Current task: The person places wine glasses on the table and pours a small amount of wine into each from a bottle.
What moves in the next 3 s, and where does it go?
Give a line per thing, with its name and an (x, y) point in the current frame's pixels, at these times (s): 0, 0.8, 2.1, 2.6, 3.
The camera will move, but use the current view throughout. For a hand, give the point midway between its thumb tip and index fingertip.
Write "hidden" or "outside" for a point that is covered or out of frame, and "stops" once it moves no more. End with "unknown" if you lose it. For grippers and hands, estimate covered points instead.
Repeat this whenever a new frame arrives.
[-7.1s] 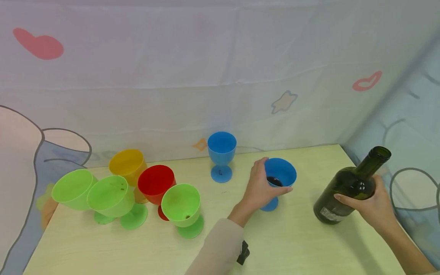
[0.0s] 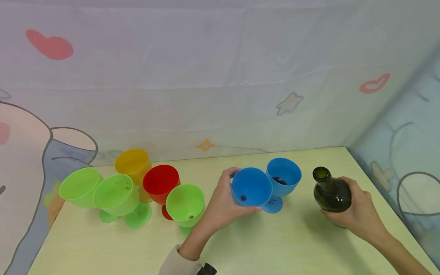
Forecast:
dark green wine bottle: (333, 196) (333, 195) (340, 192) (343, 190) (347, 187)
right hand: (322, 192) (317, 190) (314, 188) (316, 185) (317, 182)

